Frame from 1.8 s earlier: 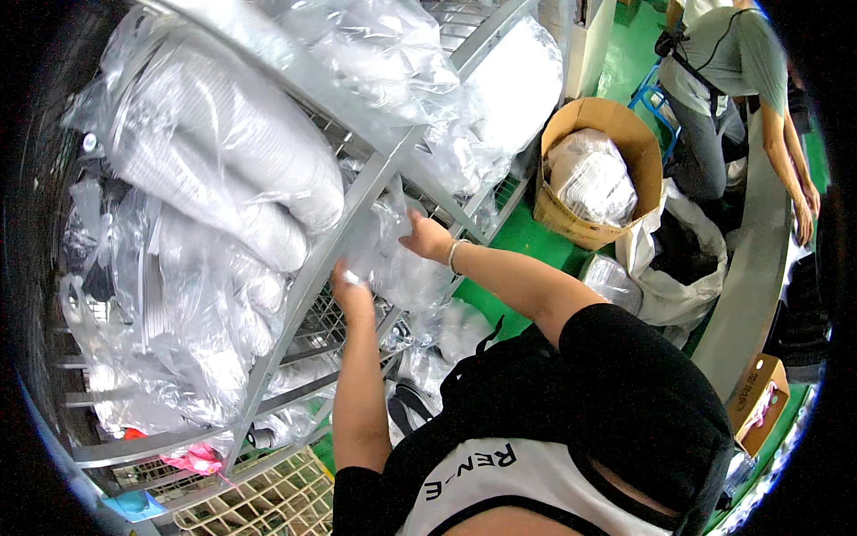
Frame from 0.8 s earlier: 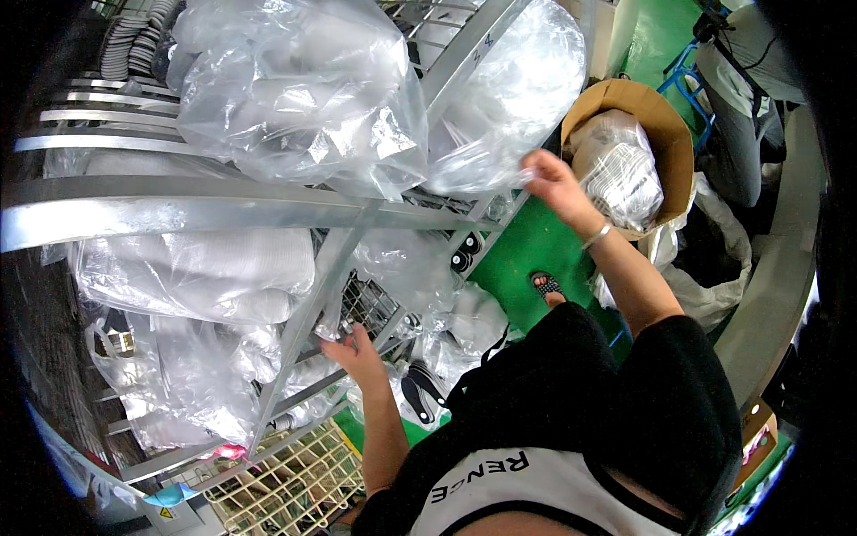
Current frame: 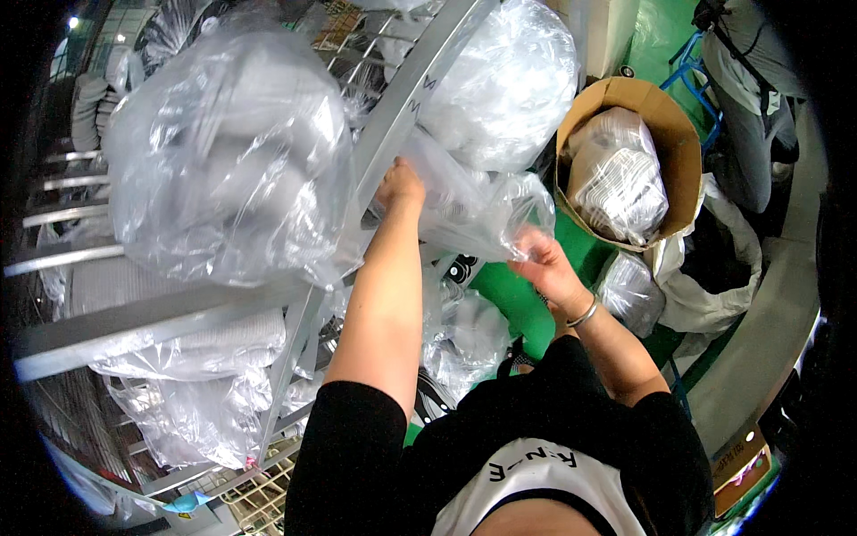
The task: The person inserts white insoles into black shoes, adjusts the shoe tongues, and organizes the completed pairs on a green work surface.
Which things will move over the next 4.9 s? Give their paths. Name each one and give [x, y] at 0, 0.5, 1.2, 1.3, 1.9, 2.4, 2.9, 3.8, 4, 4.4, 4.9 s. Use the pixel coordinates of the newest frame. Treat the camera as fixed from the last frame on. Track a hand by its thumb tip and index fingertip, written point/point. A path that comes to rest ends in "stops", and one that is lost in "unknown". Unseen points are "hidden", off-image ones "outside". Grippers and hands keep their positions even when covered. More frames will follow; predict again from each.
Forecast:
clear plastic bag of white insoles: [471, 201] [456, 191] [433, 187] [422, 184] [431, 199] hidden hidden hidden [399, 249] [399, 249] hidden
large knotted clear bag of insoles: [230, 161] [230, 161] [230, 161] [230, 161] [230, 161] [249, 154] [127, 232] [185, 194] [204, 187] [221, 175] [199, 225]
left hand: [411, 173]/[400, 162] [333, 148]/[333, 144] [404, 211]/[391, 190] [391, 199]/[385, 187] [419, 220]/[402, 209] [435, 241]/[441, 215] [314, 190]/[287, 135] [252, 242]/[243, 224] [168, 227]/[135, 204] [239, 206]/[196, 182] [410, 388]/[359, 347]
right hand: [511, 269]/[517, 260] [501, 252]/[508, 241] [404, 171]/[396, 162] [410, 196]/[402, 186] [443, 171]/[431, 162] [428, 200]/[426, 191] [454, 320]/[420, 287] [229, 80]/[218, 47] outside [709, 139]/[692, 134] [591, 187]/[575, 184]

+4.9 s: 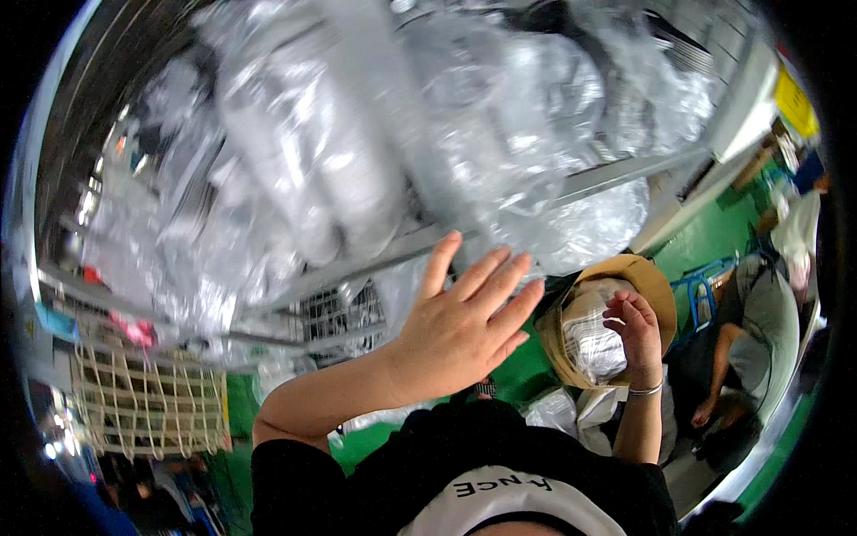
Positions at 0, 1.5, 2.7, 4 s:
small clear plastic bag of white insoles: [402, 288] [402, 288] [353, 336] [391, 329]
left hand: [519, 339]/[536, 284] [347, 397]/[336, 373] [291, 338]/[288, 320] [366, 264]/[371, 274]
right hand: [629, 303]/[621, 297] [464, 228]/[487, 210] [385, 281]/[384, 265] [383, 286]/[374, 273]

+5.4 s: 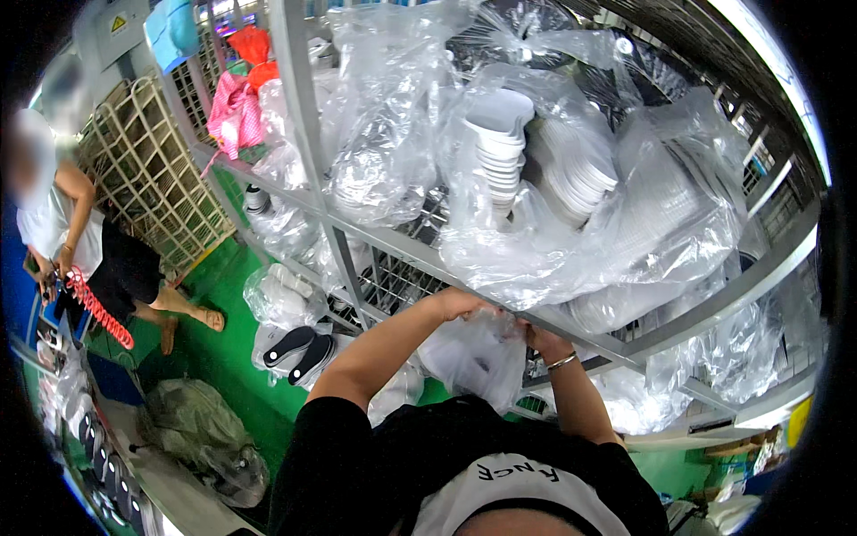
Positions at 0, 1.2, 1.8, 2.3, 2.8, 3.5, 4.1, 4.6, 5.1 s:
small clear plastic bag of white insoles: [475, 355] [469, 302] [471, 309] [466, 302] [479, 317] [475, 335] [474, 332] [479, 319] [470, 323]
left hand: [494, 297]/[496, 298] [420, 251]/[418, 242] [452, 285]/[457, 286] [438, 266]/[447, 266] [432, 258]/[439, 263] [537, 310]/[533, 300] [508, 306]/[515, 289] [497, 302]/[498, 289] [496, 301]/[494, 297]
right hand: [511, 315]/[510, 302] [569, 280]/[564, 282] [533, 324]/[537, 311] [555, 295]/[554, 296] [526, 319]/[527, 311] [496, 317]/[501, 293] [486, 308]/[493, 279] [493, 294]/[493, 275] [507, 294]/[498, 286]

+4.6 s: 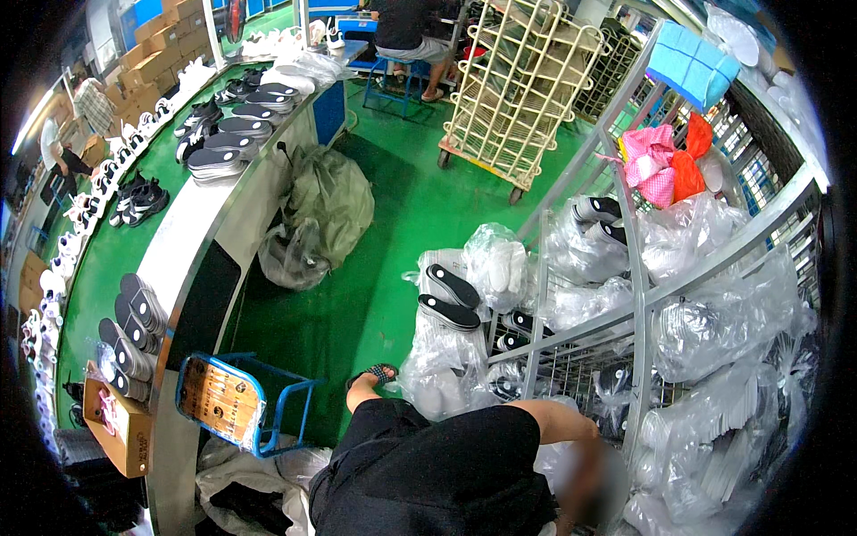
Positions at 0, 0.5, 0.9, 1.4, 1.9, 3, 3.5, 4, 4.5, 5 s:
small clear plastic bag of white insoles: [554, 458] [547, 451] [535, 459] [543, 445] [539, 479] hidden hidden hidden hidden hidden
black sneaker with strap (left foot): hidden hidden hidden hidden hidden [135, 217] [135, 217] [133, 229] [157, 238] [156, 233]
black sneaker with strap (right foot): hidden hidden hidden hidden hidden [120, 210] [120, 210] [120, 215] [149, 209] [157, 203]
left hand: [575, 467]/[584, 463] [570, 465]/[572, 461] [561, 444]/[557, 442] [573, 421]/[574, 409] [398, 382]/[393, 379] [195, 263]/[195, 264] [175, 262]/[162, 268] [181, 258]/[168, 265] [172, 243]/[166, 260] [181, 239]/[162, 233]
right hand: [587, 462]/[598, 454] [585, 473]/[588, 462] [575, 492]/[575, 481] [539, 460]/[555, 453] [570, 507]/[574, 506] [254, 218]/[255, 215] [153, 195]/[157, 192] [143, 207]/[141, 207] [173, 213]/[175, 207] [185, 197]/[187, 195]

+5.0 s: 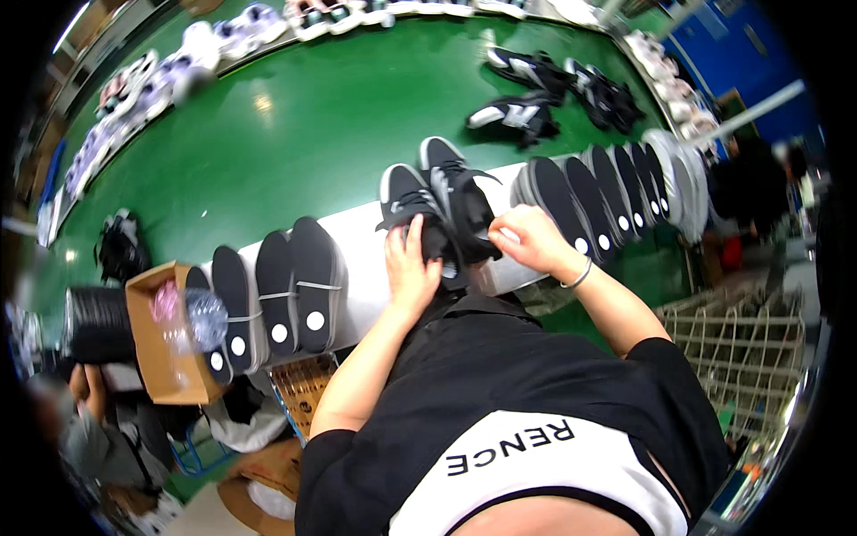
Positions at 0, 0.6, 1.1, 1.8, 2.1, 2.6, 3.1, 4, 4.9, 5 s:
black sneaker with strap (left foot): [415, 217] [444, 232] [434, 224] [438, 225] [433, 225] [441, 227] [446, 228] [413, 210] stops
black sneaker with strap (right foot): [459, 198] [478, 185] [478, 185] [478, 185] [478, 185] [478, 185] [478, 185] [473, 185] [485, 210] [482, 208]
black-topped white insole with round sticker: [558, 201] [565, 199] [461, 238] [456, 239] [453, 241] [464, 237] [452, 238] [428, 242] hidden hidden
left hand: [438, 257]/[422, 221] [449, 198]/[444, 198] [446, 190]/[444, 191] [449, 191]/[448, 189] [447, 191]/[447, 190] [449, 193]/[448, 192] [454, 195]/[452, 195] [277, 237]/[274, 227] [481, 230]/[485, 190] [475, 222]/[484, 197]
right hand: [499, 236]/[502, 229] [562, 212]/[574, 199] [470, 242]/[469, 237] [470, 240]/[471, 240] [468, 242]/[466, 242] [495, 263]/[492, 259] [457, 213]/[461, 224] [512, 216]/[516, 201] [578, 221]/[595, 211] [583, 211]/[600, 205]

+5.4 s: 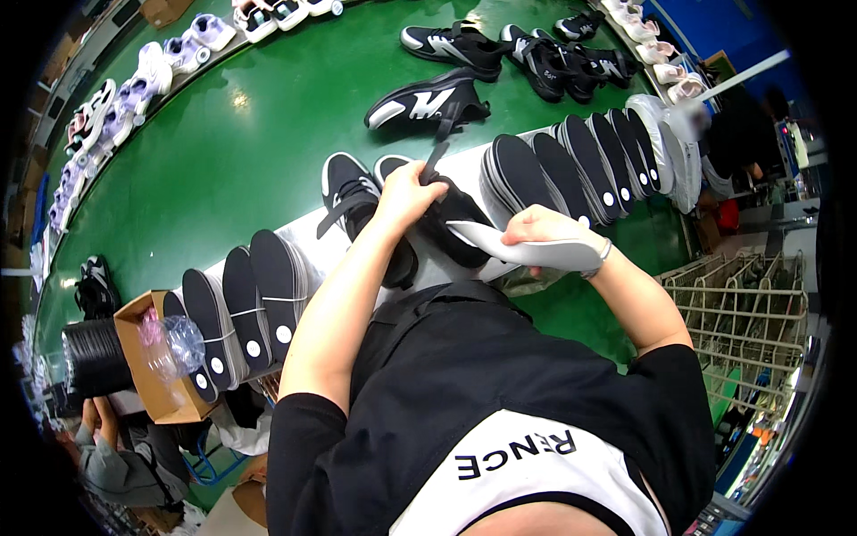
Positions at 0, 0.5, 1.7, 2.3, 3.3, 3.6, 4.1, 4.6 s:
black sneaker with strap (left foot): [359, 209] [359, 209] [359, 209] [359, 209] [359, 209] [359, 209] [359, 209] [336, 207]
black sneaker with strap (right foot): [437, 210] [438, 211] [443, 212] [445, 214] [446, 213] [449, 228] [451, 213] [400, 213]
black-topped white insole with round sticker: [525, 248] [480, 226] [464, 226] [468, 233] stops
left hand: [443, 188]/[434, 181] [440, 178]/[432, 177] [436, 178]/[430, 176] [438, 186]/[439, 184] [443, 178]/[444, 180] [471, 185]/[453, 159] [156, 337]/[143, 340] [404, 246]/[353, 203]
right hand: [506, 234]/[511, 252] [509, 257]/[516, 231] [490, 255]/[493, 251] [451, 199]/[451, 214] [470, 198]/[470, 208] [506, 197]/[503, 207] [493, 222]/[493, 206] [431, 243]/[435, 236]

